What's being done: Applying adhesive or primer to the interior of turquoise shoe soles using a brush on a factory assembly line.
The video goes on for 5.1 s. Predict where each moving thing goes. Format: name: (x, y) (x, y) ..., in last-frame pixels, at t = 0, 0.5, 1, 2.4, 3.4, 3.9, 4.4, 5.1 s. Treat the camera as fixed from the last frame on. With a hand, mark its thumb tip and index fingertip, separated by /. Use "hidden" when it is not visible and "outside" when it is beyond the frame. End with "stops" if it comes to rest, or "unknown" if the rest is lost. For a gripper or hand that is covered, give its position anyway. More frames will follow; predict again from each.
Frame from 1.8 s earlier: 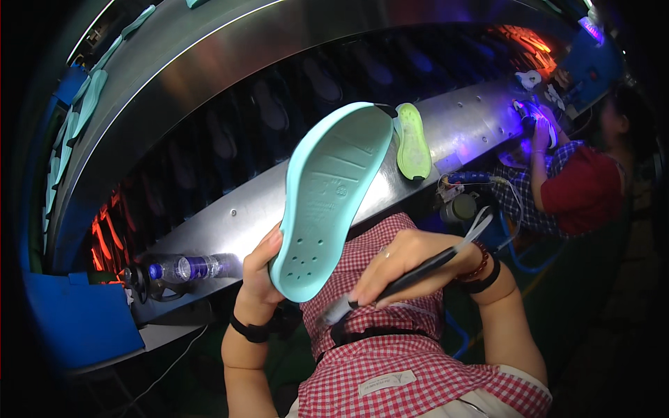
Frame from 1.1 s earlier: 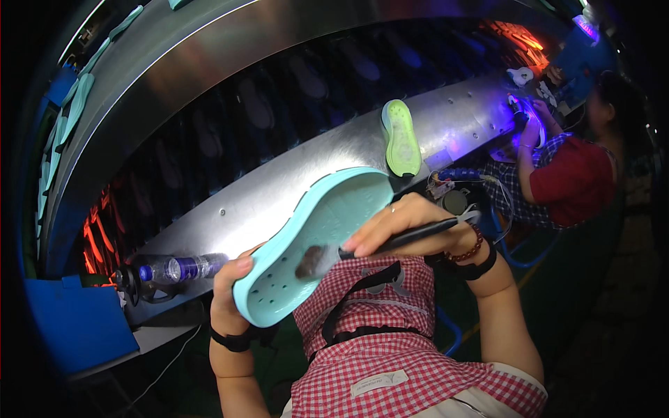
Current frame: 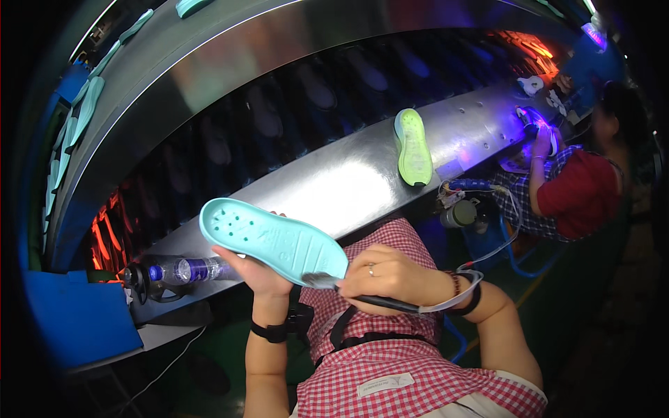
black-handled glue brush: (361, 295) (361, 262) (347, 251) (354, 273) (402, 246) (387, 181) (398, 194) (409, 192)
turquoise shoe sole: (276, 242) (261, 245) (249, 214) (295, 185) (321, 241) (327, 209) (108, 65) (109, 83)
left hand: (213, 250)/(252, 208) (190, 256)/(235, 202) (215, 273)/(253, 209) (226, 224)/(271, 193) (280, 246)/(303, 237) (290, 215)/(315, 205) (68, 97)/(97, 68) (155, 31)/(157, 10)
right hand: (352, 297)/(347, 293) (354, 277)/(345, 261) (354, 255)/(341, 247) (355, 289)/(342, 279) (398, 258)/(379, 253) (370, 176)/(367, 164) (407, 191)/(396, 186) (417, 191)/(409, 186)

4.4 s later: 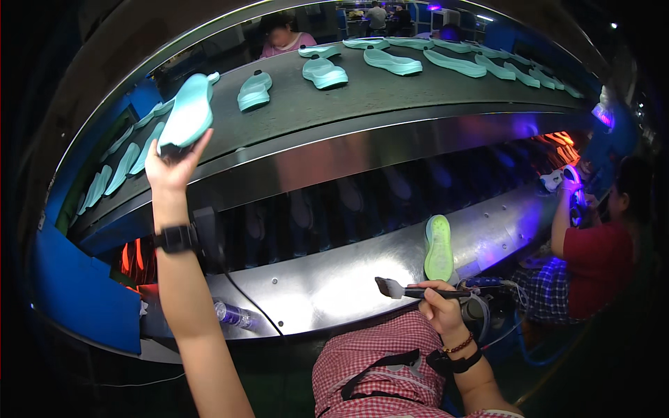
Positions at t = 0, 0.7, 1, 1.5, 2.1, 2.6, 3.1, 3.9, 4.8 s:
black-handled glue brush: (420, 293) (431, 290) (437, 287) (446, 279) (377, 296) (359, 318) (378, 319) (389, 325) (397, 357)
turquoise shoe sole: (188, 113) (184, 134) stops
turquoise shoe sole: (254, 91) (254, 91) (262, 96) (263, 218) (358, 321) (347, 312) (355, 317) (307, 297) (376, 298)
left hand: (154, 135)/(183, 120) (237, 104)/(239, 81) (244, 129)/(239, 113) (238, 271)/(259, 247) (316, 306)/(367, 298) (314, 302)/(342, 289) (309, 301)/(345, 286) (257, 303)/(294, 268) (333, 307)/(358, 304)
right hand: (428, 291)/(420, 286) (438, 290)/(433, 285) (438, 291)/(436, 281) (447, 284)/(447, 271) (377, 297)/(372, 292) (354, 320)/(350, 310) (370, 326)/(364, 316) (385, 337)/(378, 326) (395, 366)/(384, 360)

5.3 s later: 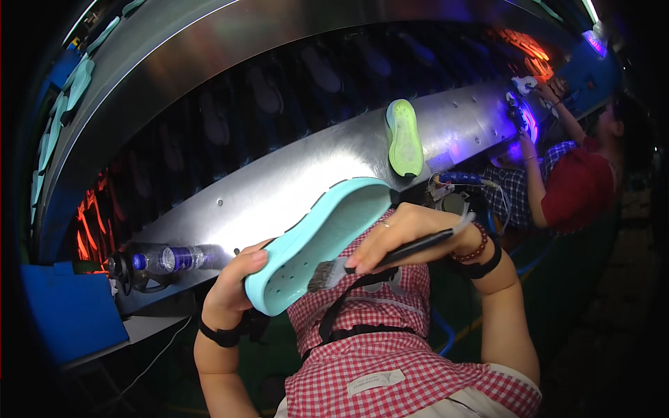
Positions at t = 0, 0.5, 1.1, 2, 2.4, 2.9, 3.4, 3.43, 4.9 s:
black-handled glue brush: (376, 261) (370, 273) (356, 267) (330, 246) (330, 278) (349, 285) (369, 266) (370, 268) (386, 187)
turquoise shoe sole: (319, 242) (265, 244) (268, 237) (247, 198) (243, 179) (255, 172) (332, 230) (331, 232) (136, 85)
left hand: (259, 252)/(295, 240) (195, 240)/(238, 212) (204, 235)/(259, 195) (206, 253)/(244, 197) (208, 235)/(242, 188) (209, 214)/(256, 176) (286, 223)/(315, 218) (287, 225)/(314, 221) (74, 109)/(131, 63)
right hand: (385, 273)/(367, 269) (378, 286)/(368, 269) (349, 282)/(337, 268) (333, 255)/(323, 243) (326, 287)/(314, 274) (347, 299)/(337, 290) (374, 273)/(354, 274) (377, 273)/(356, 276) (405, 186)/(391, 175)

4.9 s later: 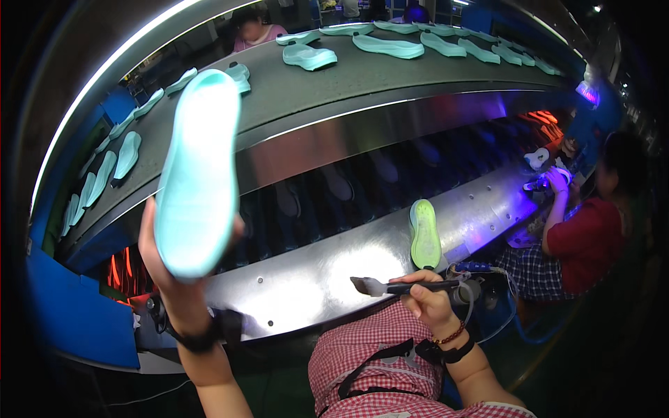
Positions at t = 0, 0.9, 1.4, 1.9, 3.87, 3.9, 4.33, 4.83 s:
black-handled glue brush: (402, 287) (424, 281) (417, 268) (373, 288) (380, 339) (382, 333) (376, 339) (389, 338)
turquoise shoe sole: (199, 176) (165, 133) stops
turquoise shoe sole: (239, 77) (226, 79) (229, 138) (336, 298) (292, 299) (291, 297) (325, 266) (368, 309)
left hand: (156, 201)/(208, 182) (226, 116)/(216, 94) (214, 188)/(229, 169) (300, 294)/(341, 284) (234, 304)/(275, 263) (232, 304)/(274, 263) (287, 304)/(322, 284) (322, 315)/(348, 304)
right hand: (418, 287)/(407, 278) (423, 287)/(422, 275) (419, 274)/(416, 260) (377, 291)/(369, 280) (379, 339)/(370, 329) (382, 341)/(373, 331) (372, 350)/(362, 341) (396, 346)/(384, 342)

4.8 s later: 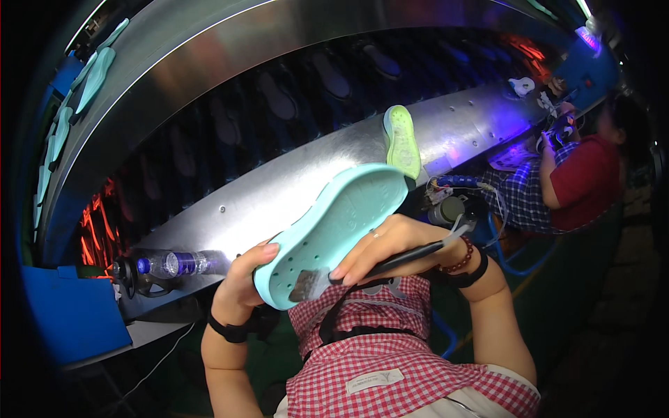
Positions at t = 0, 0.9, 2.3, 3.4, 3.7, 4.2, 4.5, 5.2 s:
black-handled glue brush: (361, 272) (381, 298) (336, 245) (343, 258) (348, 273) (376, 275) (377, 253) (395, 193)
turquoise shoe sole: (329, 232) (252, 264) (230, 209) (244, 170) (309, 196) (317, 245) (314, 250) (315, 211)
left hand: (270, 246)/(307, 229) (201, 251)/(241, 215) (178, 238)/(216, 182) (203, 223)/(247, 182) (249, 217)/(285, 199) (279, 241)/(302, 240) (276, 249)/(298, 247) (277, 218)/(302, 209)
right hand: (372, 282)/(355, 277) (381, 303)/(374, 291) (340, 259)/(325, 244) (338, 279)/(329, 266) (353, 293)/(340, 286) (382, 278)/(356, 283) (386, 266)/(364, 265) (364, 184)/(360, 172)

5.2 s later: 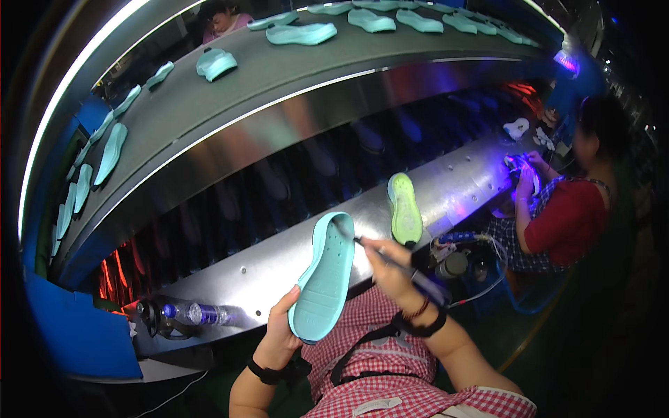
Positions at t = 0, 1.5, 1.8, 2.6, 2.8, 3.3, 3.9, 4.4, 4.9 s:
black-handled glue brush: (392, 263) (406, 243) (405, 242) (325, 289) (362, 329) (345, 293) (359, 303) (348, 308) (374, 328)
turquoise shoe sole: (324, 277) hidden (143, 117) stops
turquoise shoe sole: (216, 64) (219, 83) (207, 134) (319, 293) (299, 293) (307, 293) (266, 286) (282, 253) (346, 279)
left hand: (290, 287)/(311, 278) (192, 105)/(183, 107) (172, 198)/(181, 185) (278, 288)/(308, 267) (258, 288)/(292, 269) (257, 290)/(300, 264) (216, 302)/(248, 256) (262, 304)/(298, 270) (299, 296)/(330, 291)
right hand: (365, 257)/(361, 246) (411, 246)/(408, 235) (407, 244)/(402, 234) (325, 296)/(317, 284) (354, 332)/(343, 324) (346, 314)/(334, 302) (358, 318)/(347, 307) (353, 315)/(342, 304) (378, 340)/(364, 336)

